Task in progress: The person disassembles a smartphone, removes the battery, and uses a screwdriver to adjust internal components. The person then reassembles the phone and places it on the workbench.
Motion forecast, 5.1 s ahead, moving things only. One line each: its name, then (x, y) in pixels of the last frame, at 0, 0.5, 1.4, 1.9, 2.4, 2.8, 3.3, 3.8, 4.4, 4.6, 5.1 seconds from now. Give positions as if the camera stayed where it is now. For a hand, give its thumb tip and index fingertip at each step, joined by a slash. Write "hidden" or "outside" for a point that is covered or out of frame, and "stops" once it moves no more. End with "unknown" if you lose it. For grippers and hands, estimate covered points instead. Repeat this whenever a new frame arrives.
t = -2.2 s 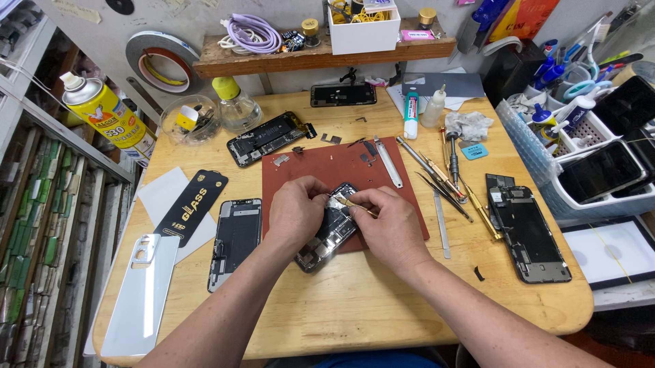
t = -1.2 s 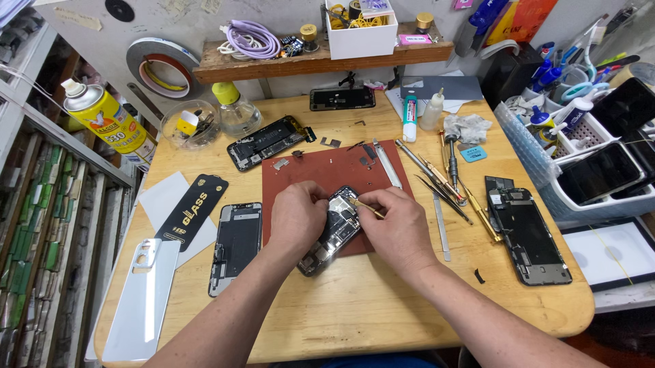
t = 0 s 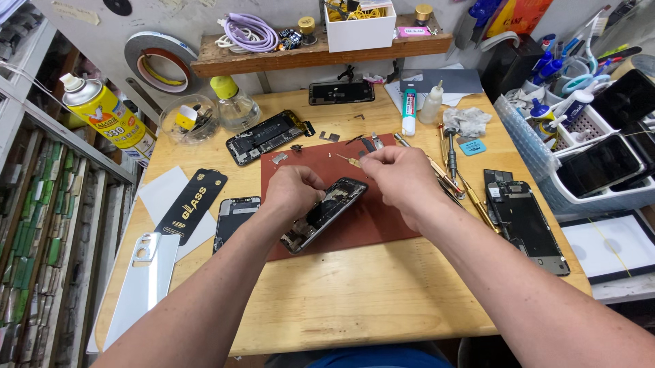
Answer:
gold precision screwdriver with purple cap: (362, 166) (360, 184) (366, 198) (366, 198) (366, 198) (362, 201) (360, 197) stops
right hand: (364, 161)/(362, 167) (359, 187)/(359, 186) (359, 198)/(361, 193) (358, 198)/(360, 195) (357, 197)/(360, 194) (352, 203)/(361, 192) (352, 198)/(362, 193) (349, 200)/(361, 201) stops

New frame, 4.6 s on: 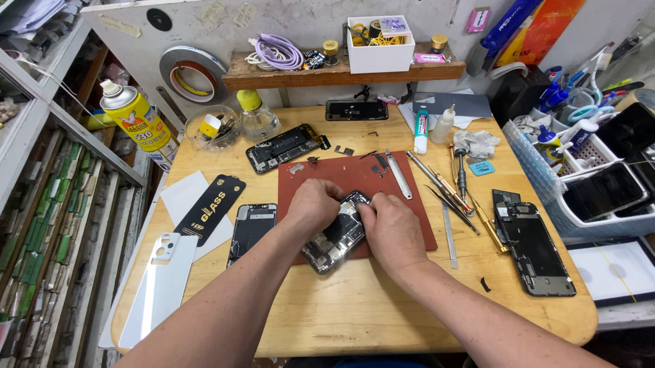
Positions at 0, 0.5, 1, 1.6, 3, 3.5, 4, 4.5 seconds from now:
opened smartphone chassis with exposed internals: (337, 232) (337, 234) (346, 232) (345, 218) (342, 226) stops
gold precision screwdriver with purple cap: (369, 208) (369, 209) (396, 185) (380, 159) (371, 180) (371, 180) (363, 184) hidden
left hand: (334, 208)/(341, 198) (333, 208)/(341, 198) (362, 261)/(336, 215) (362, 229)/(339, 227) (363, 233)/(348, 226) stops
right hand: (359, 206)/(373, 213) (361, 210)/(374, 216) (394, 181)/(394, 182) (383, 154)/(392, 136) (363, 180)/(366, 170) (363, 181)/(365, 171) (350, 184)/(363, 178) (353, 182)/(367, 188)

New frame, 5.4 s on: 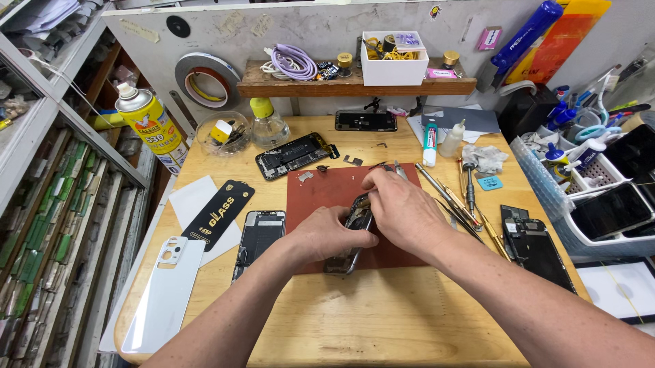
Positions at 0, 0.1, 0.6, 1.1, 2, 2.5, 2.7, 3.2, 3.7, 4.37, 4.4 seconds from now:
opened smartphone chassis with exposed internals: (350, 233) (349, 233) (348, 235) (349, 236) (363, 237) (362, 241) (366, 225) (388, 202) (390, 207) (399, 213) (400, 213)
gold precision screwdriver with purple cap: hidden hidden hidden hidden (389, 191) (442, 210) (435, 224) (430, 183) (425, 174) (426, 179) (426, 179)
left hand: (371, 244)/(354, 237) (372, 243)/(354, 238) (371, 244)/(354, 237) (371, 246)/(351, 239) (387, 262)/(343, 212) (379, 256)/(348, 224) (380, 245)/(351, 201) (370, 143)/(386, 154) (378, 149)/(383, 161) (384, 154)/(393, 164) (385, 156)/(394, 164)
right hand: (372, 193)/(372, 185) (374, 198)/(374, 189) (369, 198)/(386, 196) (364, 197)/(382, 196) (386, 187)/(395, 190) (442, 172)/(433, 188) (416, 194)/(409, 203) (425, 147)/(418, 159) (412, 140)/(406, 149) (414, 145)/(409, 156) (415, 145)/(409, 156)

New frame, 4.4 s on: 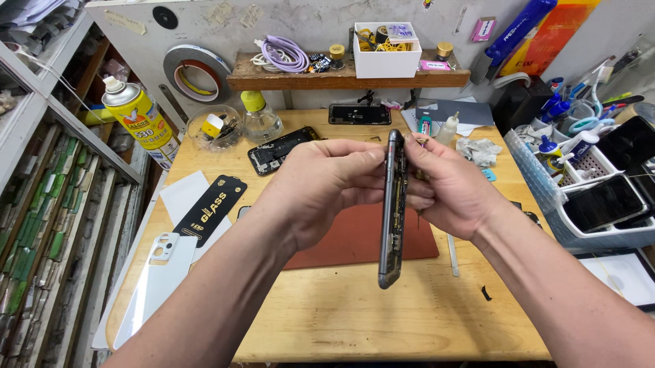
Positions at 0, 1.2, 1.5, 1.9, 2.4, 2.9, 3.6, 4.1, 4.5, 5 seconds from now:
opened smartphone chassis with exposed internals: (393, 209) (393, 224) (384, 222) (374, 218) (357, 208) (350, 210) (349, 216) (349, 216) (352, 229) (349, 241)
gold precision screwdriver with purple cap: (420, 174) (411, 194) (415, 197) (418, 189) (417, 193) (409, 190) (412, 207) (408, 214) (408, 206) (394, 195)
left hand: (377, 150)/(387, 159) (367, 159)/(378, 144) (356, 159)/(371, 144) (345, 160)/(360, 146) (344, 173)/(354, 156) (343, 165)/(351, 161) (339, 170)/(341, 162) (350, 186)/(334, 178) (369, 250)/(336, 216) (370, 262)/(335, 225)
right hand: (408, 139)/(402, 151) (392, 159)/(395, 173) (391, 158)/(391, 171) (392, 154)/(396, 164) (395, 143)/(394, 156) (379, 138)/(385, 153) (387, 162)/(387, 173) (390, 175)/(396, 185) (392, 194)/(392, 209) (403, 174)/(401, 190)

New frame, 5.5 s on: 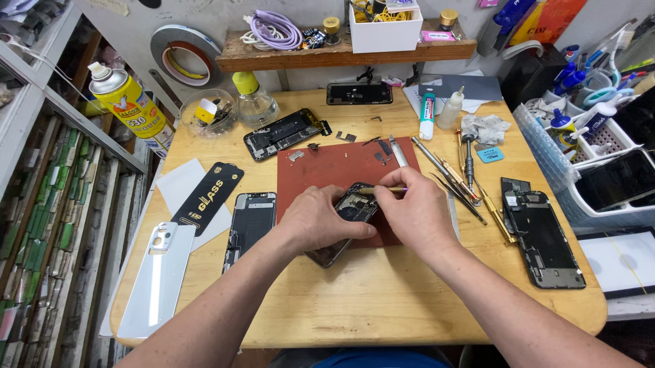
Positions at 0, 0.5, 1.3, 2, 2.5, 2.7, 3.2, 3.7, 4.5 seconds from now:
left hand: (372, 238)/(342, 203) (372, 236)/(349, 215) (371, 236)/(349, 213) (371, 237)/(349, 214) (374, 239)/(345, 203) stops

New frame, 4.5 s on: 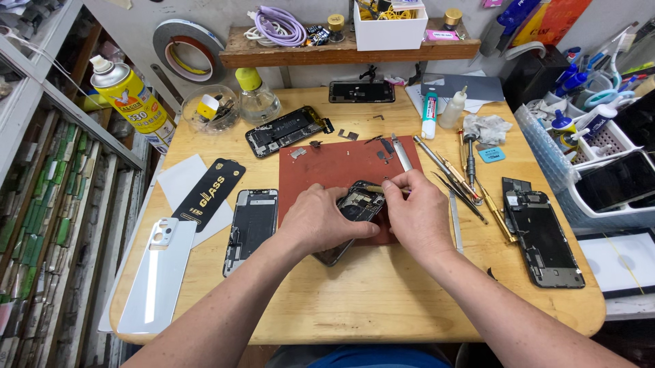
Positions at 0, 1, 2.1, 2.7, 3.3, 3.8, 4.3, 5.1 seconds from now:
gold precision screwdriver with purple cap: (382, 189) (383, 186) (379, 183) (390, 180) (382, 186) (381, 187) (385, 185) (373, 169)
left hand: (375, 237)/(345, 202) (374, 237)/(345, 200) (372, 234)/(343, 203) (374, 243)/(343, 195) (372, 231)/(343, 203) (375, 233)/(347, 202) (376, 235)/(343, 198) (336, 173)/(334, 163)
right hand: (384, 182)/(389, 190) (386, 172)/(391, 171) (378, 177)/(380, 164) (397, 179)/(397, 175) (388, 184)/(388, 181) (388, 184)/(388, 182) (391, 181)/(389, 180) (379, 167)/(375, 167)

